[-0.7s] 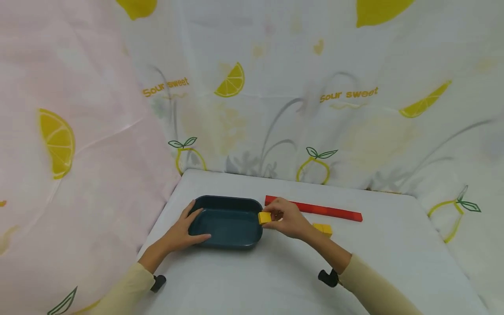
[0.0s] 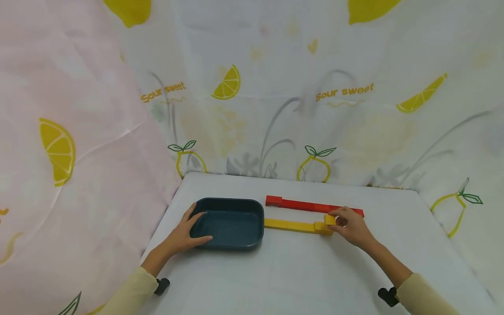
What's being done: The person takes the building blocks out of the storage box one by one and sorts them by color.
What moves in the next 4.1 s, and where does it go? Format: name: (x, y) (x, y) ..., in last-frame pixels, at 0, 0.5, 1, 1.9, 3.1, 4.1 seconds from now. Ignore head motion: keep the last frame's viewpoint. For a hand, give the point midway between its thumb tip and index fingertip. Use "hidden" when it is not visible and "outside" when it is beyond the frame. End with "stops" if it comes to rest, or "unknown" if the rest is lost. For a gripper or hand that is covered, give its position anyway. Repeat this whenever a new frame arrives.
small yellow cube block: (330, 220) (340, 225) (342, 229) stops
right hand: (323, 223) (335, 227) (337, 232) (331, 233) stops

